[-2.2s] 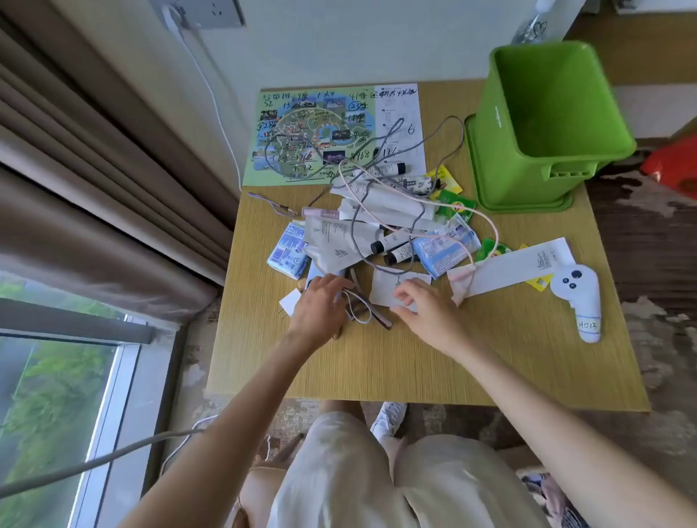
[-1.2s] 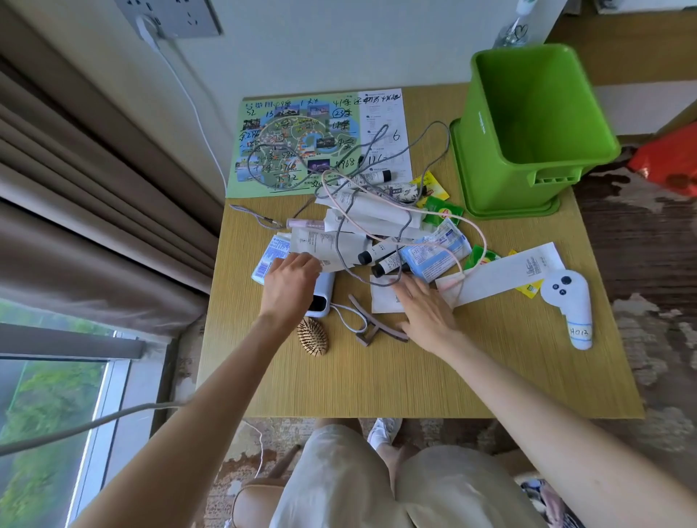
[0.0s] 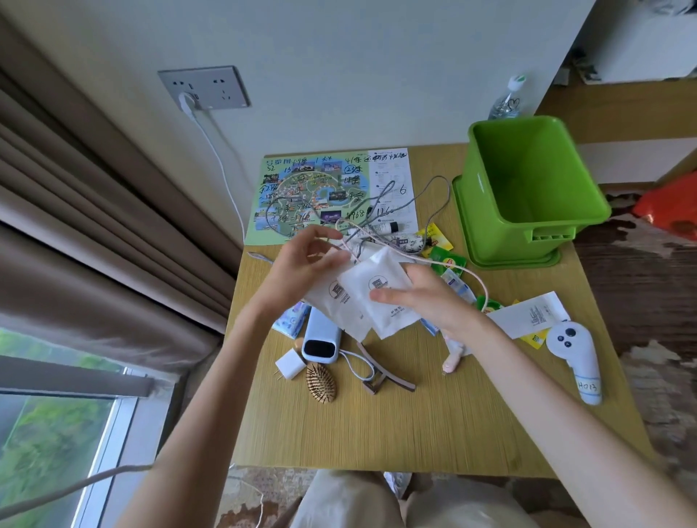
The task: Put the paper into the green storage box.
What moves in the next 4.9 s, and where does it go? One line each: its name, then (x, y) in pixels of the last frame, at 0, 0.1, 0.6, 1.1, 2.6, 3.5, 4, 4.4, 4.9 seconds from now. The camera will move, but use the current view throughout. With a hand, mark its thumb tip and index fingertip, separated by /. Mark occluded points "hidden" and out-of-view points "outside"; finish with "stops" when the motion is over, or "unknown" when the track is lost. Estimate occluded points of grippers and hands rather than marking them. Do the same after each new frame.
small white paper packet: (383, 292) (390, 278) (371, 263) (345, 302) (430, 210) (439, 231) (455, 200) (600, 79) (554, 170)
small white paper sachet: (342, 297) (350, 276) (350, 272) (331, 309) hidden hidden hidden hidden hidden
long white patterned paper packets: (339, 293) (339, 293) (339, 293) (342, 286) (369, 271) (384, 282) (353, 258) (435, 147) (487, 149)
left hand: (348, 253)/(341, 241) (337, 245)/(331, 244) (312, 250)/(313, 250) (321, 301)/(328, 274) (358, 260)/(356, 259) (375, 271)/(368, 275) (331, 248)/(325, 249) (407, 154)/(398, 170) (469, 151)/(462, 166)
right hand: (369, 292)/(374, 292) (379, 277)/(377, 268) (367, 280)/(370, 277) (342, 324)/(359, 324) (440, 240)/(445, 237) (440, 259)/(446, 263) (432, 227)/(438, 213) (518, 129)/(528, 141) (519, 184)/(536, 178)

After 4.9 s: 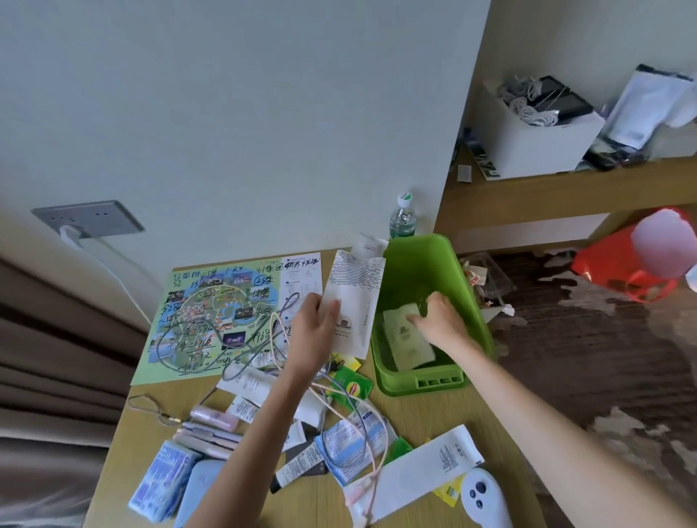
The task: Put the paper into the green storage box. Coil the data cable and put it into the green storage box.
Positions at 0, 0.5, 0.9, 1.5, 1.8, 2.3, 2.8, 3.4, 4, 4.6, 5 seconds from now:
long white patterned paper packets: (353, 299) (417, 296) (419, 314) (402, 336) stops
gray data cable: (251, 340) (251, 340) (251, 340) (251, 340) (251, 340) (297, 335) (290, 295) (304, 248) (324, 248) (314, 290) (340, 297)
left hand: (335, 300)/(332, 316) (399, 299)/(386, 312) (379, 316)/(365, 308) (352, 328)/(353, 323) (308, 378)/(319, 359) (295, 355)/(298, 352) (233, 262)/(249, 269) (303, 309)/(303, 306) (331, 235)/(337, 275) (306, 241)/(309, 240) (289, 385)/(294, 370)
right hand: (411, 311)/(430, 299) (414, 287)/(410, 280) (413, 308)/(413, 305) (397, 318)/(396, 306) (366, 380)/(366, 372) (336, 382)/(351, 402) (329, 229)/(314, 250) (424, 56)/(390, 83) (426, 129)/(402, 132) (305, 306)/(300, 336) (342, 258)/(333, 285)

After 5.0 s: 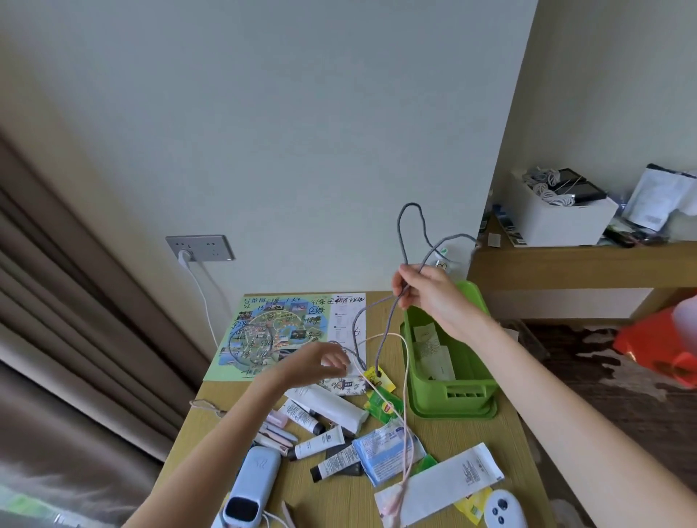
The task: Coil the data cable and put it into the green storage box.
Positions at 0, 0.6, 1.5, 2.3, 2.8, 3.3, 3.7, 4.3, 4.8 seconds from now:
gray data cable: (392, 306) (308, 336) (269, 368) (246, 318) (264, 292) (257, 243) (254, 235) (196, 231) (216, 261)
left hand: (345, 373)/(348, 365) (267, 352)/(272, 348) (222, 419)/(223, 409) (207, 284)/(216, 296) (231, 222)/(243, 248) (204, 187)/(228, 205) (225, 185)/(259, 191) (146, 188)/(186, 185) (197, 202)/(230, 223)
right hand: (400, 270)/(393, 286) (336, 327)/(344, 338) (270, 389)/(264, 388) (250, 294)/(244, 302) (260, 228)/(266, 234) (278, 206)/(281, 236) (254, 221)/(271, 255) (267, 210)/(271, 227) (225, 241)/(235, 248)

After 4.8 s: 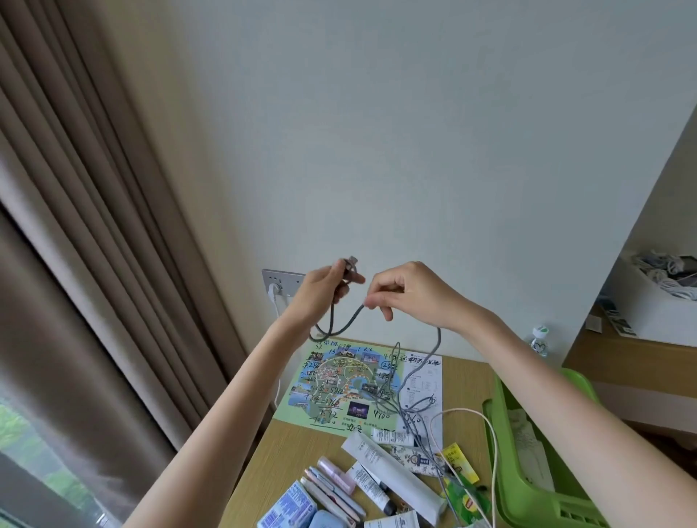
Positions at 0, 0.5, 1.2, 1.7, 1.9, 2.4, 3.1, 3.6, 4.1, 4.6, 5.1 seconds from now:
gray data cable: (338, 312) (368, 341) (372, 340) (381, 335) (373, 329) (373, 308) (341, 294) (312, 289) (377, 327) (370, 308) (387, 301)
left hand: (339, 258)/(362, 281) (398, 300)/(385, 317) (386, 333)/(396, 344) (399, 318)/(387, 342) (381, 314)/(372, 335) (371, 288)/(395, 293) (341, 271)/(348, 284) (308, 268)/(315, 281) (397, 290)/(399, 322) (372, 293)/(379, 310) (394, 285)/(409, 300)
right hand: (363, 300)/(370, 308) (375, 301)/(393, 301) (390, 309)/(391, 316) (400, 307)/(404, 309) (404, 295)/(401, 309) (396, 298)/(395, 322) (386, 298)/(394, 320) (410, 290)/(411, 301) (389, 295)/(393, 305) (422, 282)/(422, 310) (397, 295)/(404, 326)

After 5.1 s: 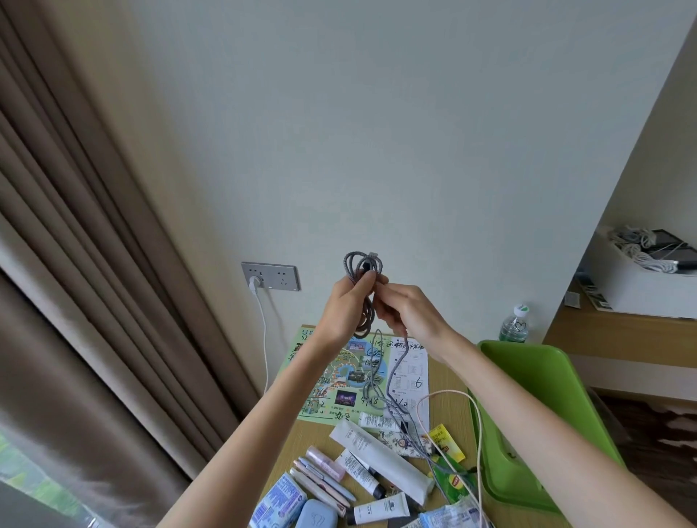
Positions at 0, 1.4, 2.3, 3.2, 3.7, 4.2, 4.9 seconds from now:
gray data cable: (364, 290) (363, 319) (366, 289) (327, 281) (323, 290) (379, 320) (383, 328)
left hand: (371, 273)/(387, 287) (391, 293)/(374, 322) (364, 263)/(390, 272) (320, 257)/(329, 269) (323, 271)/(326, 288) (400, 290)/(387, 320) (396, 325)/(386, 335)
right hand: (374, 282)/(381, 314) (387, 281)/(390, 297) (386, 281)/(383, 313) (389, 292)/(401, 326) (405, 290)/(419, 308) (403, 275)/(402, 287) (399, 309)/(393, 299)

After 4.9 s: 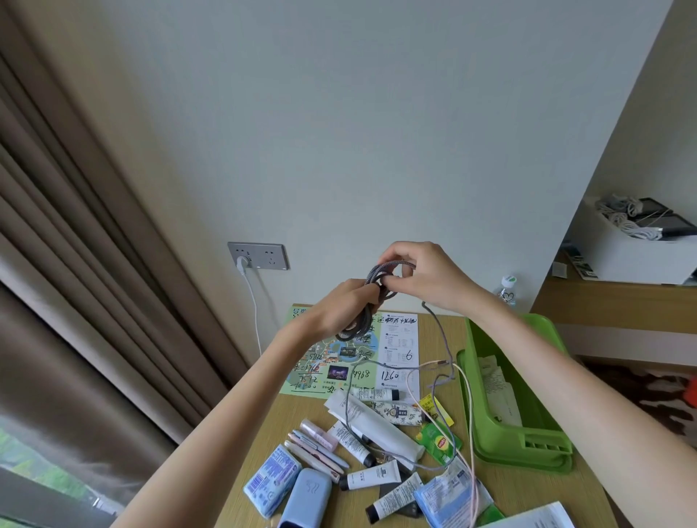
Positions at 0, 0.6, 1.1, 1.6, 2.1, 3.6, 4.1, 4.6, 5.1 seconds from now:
gray data cable: (368, 299) (369, 302) (356, 272) (368, 273) (321, 259) (356, 268) (368, 265) (348, 263) (342, 276)
left hand: (381, 295)/(371, 305) (377, 290)/(373, 312) (349, 256)/(374, 263) (368, 252)/(380, 271) (315, 240)/(326, 251) (356, 239)/(377, 256) (373, 238)/(387, 259) (345, 235)/(356, 250) (345, 242)/(350, 275)
right hand: (384, 279)/(378, 270) (388, 275)/(387, 267) (390, 269)/(389, 285) (373, 277)/(380, 299) (395, 277)/(423, 293) (399, 255)/(402, 285) (378, 263)/(393, 298) (375, 275)/(397, 308) (404, 254)/(429, 275)

